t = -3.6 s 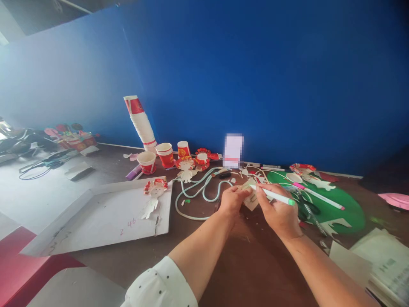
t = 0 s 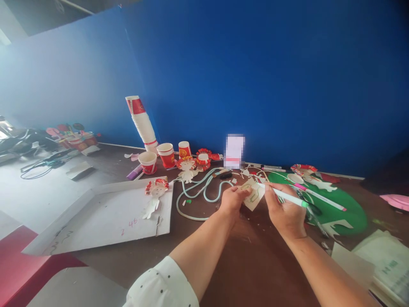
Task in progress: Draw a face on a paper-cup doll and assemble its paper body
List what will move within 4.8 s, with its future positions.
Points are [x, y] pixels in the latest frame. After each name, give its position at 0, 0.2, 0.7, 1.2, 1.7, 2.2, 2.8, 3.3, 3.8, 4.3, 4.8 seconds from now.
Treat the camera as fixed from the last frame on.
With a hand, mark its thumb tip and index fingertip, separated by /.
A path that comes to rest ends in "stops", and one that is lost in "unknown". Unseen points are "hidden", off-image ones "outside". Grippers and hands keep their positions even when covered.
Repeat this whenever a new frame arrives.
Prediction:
white marker with green end: [283, 195] [280, 196] [276, 197] [275, 196] [276, 195] [277, 194] [279, 194] [279, 197] [272, 198] stops
right hand: [267, 187]/[266, 185] [264, 189]/[263, 186] [260, 191]/[258, 188] [260, 190]/[260, 187] [261, 189]/[261, 187] [262, 188]/[262, 187] [263, 188]/[264, 186] [261, 190]/[260, 188] [257, 193]/[256, 191] stops

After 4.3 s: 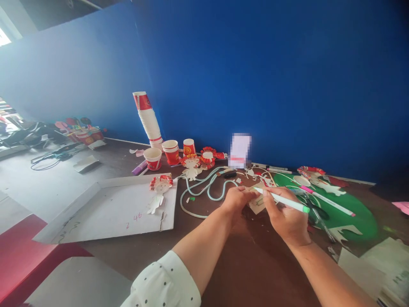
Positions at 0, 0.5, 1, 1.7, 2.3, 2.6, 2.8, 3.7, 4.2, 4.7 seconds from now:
white marker with green end: [283, 200] [280, 200] [275, 199] [276, 197] [279, 197] [283, 198] [286, 199] [279, 198] stops

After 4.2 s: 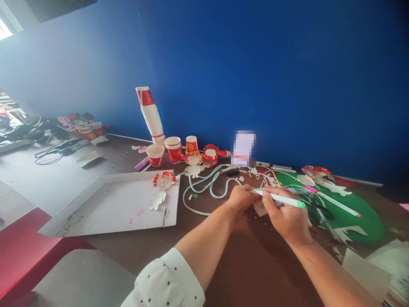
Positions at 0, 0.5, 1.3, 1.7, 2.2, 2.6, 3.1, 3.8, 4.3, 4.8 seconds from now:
white marker with green end: [280, 198] [282, 197] [287, 195] [285, 197] [282, 197] [285, 195] [293, 197] [284, 195] [285, 195] [300, 192]
left hand: [264, 195]/[259, 196] [268, 196]/[260, 196] [273, 196]/[260, 194] [269, 196]/[259, 194] [269, 195]/[261, 195] [272, 196]/[261, 195] [271, 195]/[258, 193] [271, 194]/[258, 192] [269, 194]/[262, 193] [267, 190]/[262, 192]
right hand: [264, 192]/[263, 191] [266, 191]/[266, 190] [272, 189]/[272, 189] [268, 191]/[267, 190] [267, 191]/[266, 190] [269, 189]/[270, 188] [276, 187]/[274, 185] [267, 191]/[268, 183] [269, 191]/[270, 184] [285, 184]/[284, 172]

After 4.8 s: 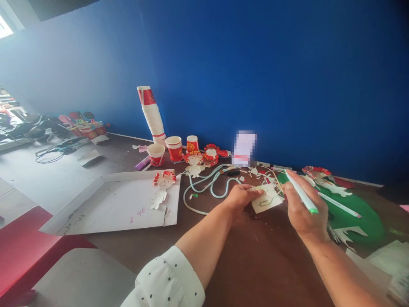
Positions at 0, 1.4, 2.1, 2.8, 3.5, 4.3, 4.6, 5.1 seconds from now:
white marker with green end: [301, 192] [285, 195] [298, 195] [285, 194] [288, 192] stops
right hand: [286, 184]/[285, 172] [271, 190]/[269, 186] [283, 185]/[279, 181] [269, 190]/[271, 183] [272, 188]/[277, 179] [270, 189]/[275, 180] [271, 189]/[274, 181] [276, 187]/[280, 179]

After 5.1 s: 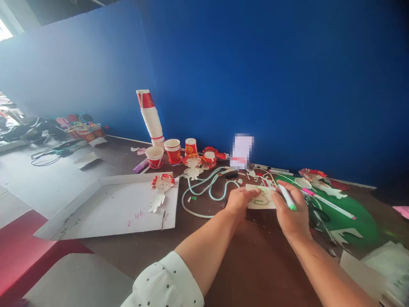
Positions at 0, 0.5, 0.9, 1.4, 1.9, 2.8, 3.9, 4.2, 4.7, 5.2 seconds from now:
white marker with green end: [286, 196] [282, 199] [278, 199] [277, 202] [278, 201] [277, 203] [290, 199] [302, 198] [267, 233] [267, 233]
left hand: [263, 189]/[260, 189] [261, 192]/[258, 191] [262, 192]/[258, 193] [259, 192]/[257, 192] [261, 193]/[258, 193] [260, 193]/[257, 193] [262, 191]/[259, 192] [258, 187]/[255, 187] [259, 185]/[253, 186] [258, 183]/[255, 184]
right hand: [273, 189]/[277, 182] [268, 194]/[264, 189] [266, 194]/[262, 190] [264, 196]/[260, 190] [265, 195]/[261, 191] [263, 195]/[260, 190] [277, 191]/[275, 181] [294, 197]/[287, 186] [295, 231]/[270, 211] [261, 191]/[258, 196]

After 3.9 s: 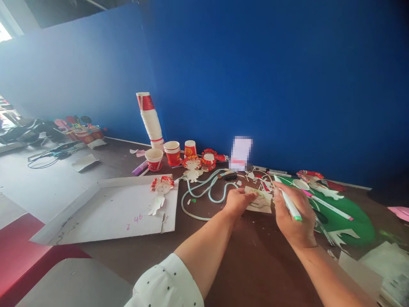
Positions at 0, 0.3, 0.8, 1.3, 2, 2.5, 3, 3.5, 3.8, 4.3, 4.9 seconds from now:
white marker with green end: [288, 200] [299, 200] [266, 234] stops
small square paper piece: [259, 200] [254, 196] [254, 194] [256, 192] [263, 193] [254, 187] [256, 185] [257, 187] [257, 187] [258, 188] [260, 184]
white paper doll-body cutout: hidden hidden hidden hidden [268, 191] [271, 195] [268, 197] [266, 201] stops
white marker with black cap: [323, 231] [323, 231] [323, 231] [323, 231] [323, 231] [323, 231] [323, 231] [323, 231] [323, 228] [320, 211] [305, 211]
left hand: [261, 193]/[258, 194] [257, 189]/[254, 189] [258, 187]/[251, 188] [256, 185]/[254, 186] [252, 185]/[252, 187] [241, 184]/[244, 186] [243, 185]/[245, 185] [247, 186]/[247, 186] [247, 187]/[247, 186] [249, 189]/[249, 188] [252, 189]/[249, 187]
right hand: [275, 193]/[273, 183] [291, 198]/[285, 187] [293, 232]/[268, 213] [260, 193]/[257, 197] [266, 194]/[267, 204] [276, 194]/[278, 189] [275, 198]/[275, 188] [324, 199]/[317, 199] [314, 217]/[316, 217] [318, 208]/[320, 199] [304, 209]/[297, 202]

